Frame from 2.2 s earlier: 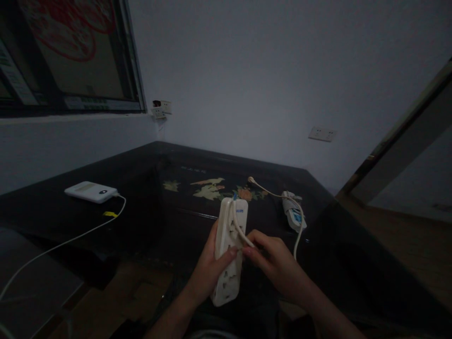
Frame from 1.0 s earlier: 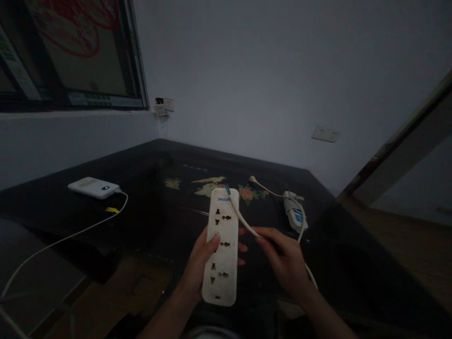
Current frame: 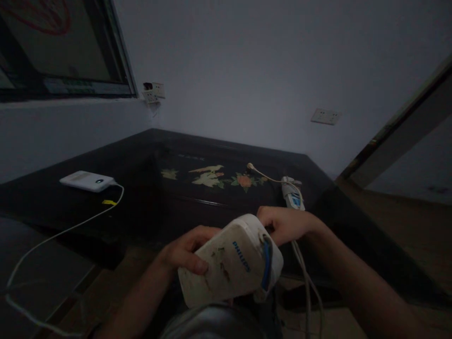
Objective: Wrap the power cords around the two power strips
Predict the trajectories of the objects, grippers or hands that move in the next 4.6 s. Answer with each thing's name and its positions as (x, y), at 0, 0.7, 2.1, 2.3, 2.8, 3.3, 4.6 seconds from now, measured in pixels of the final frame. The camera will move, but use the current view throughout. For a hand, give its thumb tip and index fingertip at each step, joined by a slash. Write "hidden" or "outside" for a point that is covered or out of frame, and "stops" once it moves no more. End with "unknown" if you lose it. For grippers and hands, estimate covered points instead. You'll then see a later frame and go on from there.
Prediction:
white Philips power strip with cord: (227, 264) (219, 224) (211, 201) (212, 201) (219, 202) (220, 218) (221, 240)
left hand: (207, 268)/(229, 256) (225, 224)/(226, 223) (212, 213)/(212, 203) (211, 214)/(209, 198) (216, 217)/(219, 190) (226, 218)/(220, 193) (221, 218)/(208, 193)
right hand: (255, 260)/(260, 264) (241, 196)/(240, 199) (249, 207)/(247, 219) (247, 215)/(249, 230) (239, 236)/(245, 251) (242, 236)/(250, 246) (248, 200)/(244, 208)

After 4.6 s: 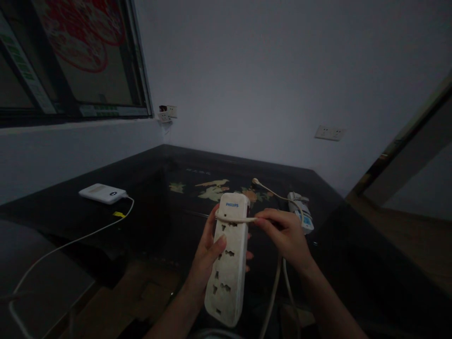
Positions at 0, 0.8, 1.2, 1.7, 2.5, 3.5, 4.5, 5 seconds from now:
white Philips power strip with cord: (228, 257) (230, 237) (234, 245) (233, 252) (223, 258) (223, 266) (229, 277) (238, 275)
left hand: (228, 234)/(215, 209) (235, 239)/(219, 209) (240, 245)/(240, 232) (240, 249)/(220, 212) (224, 240)/(209, 209) (217, 236)/(232, 220) (220, 256)/(250, 287) (253, 278)/(263, 236)
right hand: (254, 216)/(250, 225) (234, 231)/(232, 235) (243, 233)/(233, 233) (241, 238)/(234, 239) (250, 230)/(251, 237) (251, 223)/(255, 239) (240, 232)/(241, 245) (237, 230)/(247, 222)

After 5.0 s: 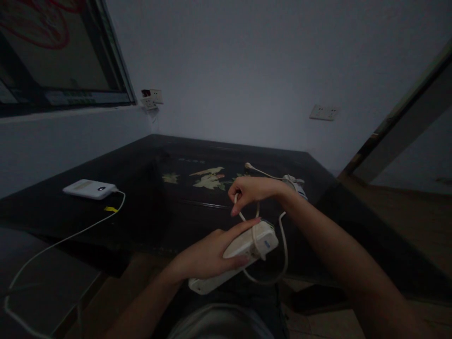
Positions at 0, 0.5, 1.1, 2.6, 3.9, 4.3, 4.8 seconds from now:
white Philips power strip with cord: (234, 257) (228, 236) (217, 225) (212, 237) (181, 133) (76, 78) (73, 98)
left hand: (249, 259)/(258, 218) (241, 234)/(231, 203) (227, 213)/(218, 192) (214, 221)/(205, 192) (186, 160)/(183, 122) (114, 113)/(87, 60) (84, 85)/(14, 8)
right hand: (232, 215)/(242, 206) (221, 189)/(234, 195) (219, 201)/(220, 203) (289, 173)/(293, 170) (238, 147)/(213, 172) (181, 177)/(185, 190) (191, 56)/(201, 61)

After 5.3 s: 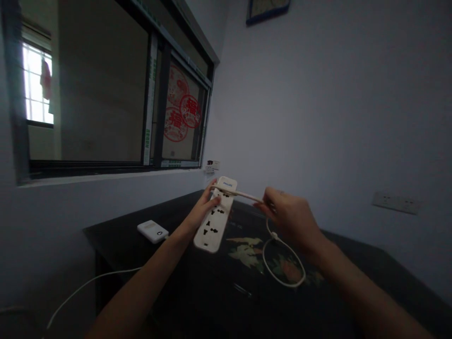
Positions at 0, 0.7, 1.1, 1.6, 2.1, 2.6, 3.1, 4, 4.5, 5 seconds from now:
white Philips power strip with cord: (215, 214) (248, 225) (240, 245) (244, 270) (256, 305) (263, 322) (259, 338) outside outside outside
left hand: (224, 197)/(216, 181) (250, 239)/(255, 206) (248, 239)/(246, 210) (253, 252)/(244, 222) (265, 281)/(253, 248) (271, 294)/(256, 258) (264, 301)/(246, 259) outside/(284, 307) outside/(281, 294) outside
right hand: (257, 203)/(264, 206) (244, 243)/(246, 256) (260, 245)/(260, 261) (266, 257)/(259, 258) (270, 266)/(263, 262) (285, 298)/(276, 291) (318, 322)/outside outside outside/(289, 319) outside/(296, 332)

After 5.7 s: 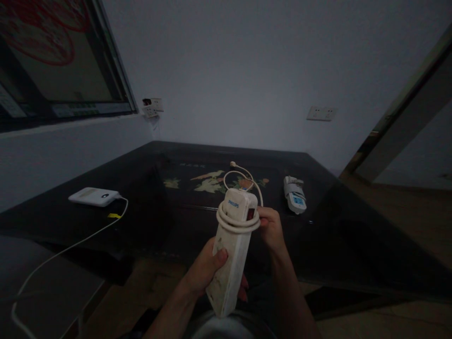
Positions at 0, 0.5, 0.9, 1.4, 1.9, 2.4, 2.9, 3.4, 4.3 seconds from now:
white Philips power strip with cord: (231, 250) (227, 242) (230, 257) (236, 275) (224, 230) (204, 203) (191, 188) (188, 188) (182, 214)
left hand: (223, 248)/(232, 251) (224, 240)/(227, 239) (214, 256)/(233, 264) (226, 301)/(230, 278) (218, 241)/(213, 231) (202, 216)/(197, 208) (189, 203)/(182, 197) (187, 203)/(182, 199) (185, 213)/(193, 216)
right hand: (262, 221)/(254, 230) (278, 217)/(276, 228) (270, 222)/(261, 231) (250, 232)/(253, 228) (234, 205)/(235, 202) (211, 198)/(211, 200) (200, 198)/(199, 211) (216, 208)/(218, 218) (207, 198)/(201, 198)

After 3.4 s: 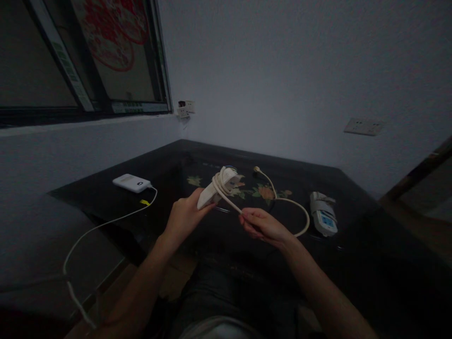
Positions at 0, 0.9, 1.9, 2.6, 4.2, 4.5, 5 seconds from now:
white Philips power strip with cord: (215, 188) (210, 214) (203, 216) (205, 229) (242, 281) (249, 288) (234, 243)
left hand: (213, 203)/(207, 198) (214, 213)/(217, 216) (207, 211)/(209, 216) (203, 219)/(214, 226) (229, 279)/(242, 278) (243, 303)/(256, 296) (237, 248)/(234, 235)
right hand: (241, 213)/(241, 224) (237, 203)/(230, 201) (231, 191)/(232, 202) (256, 208)/(253, 216) (265, 236)/(265, 240) (258, 247)/(259, 238) (233, 212)/(233, 212)

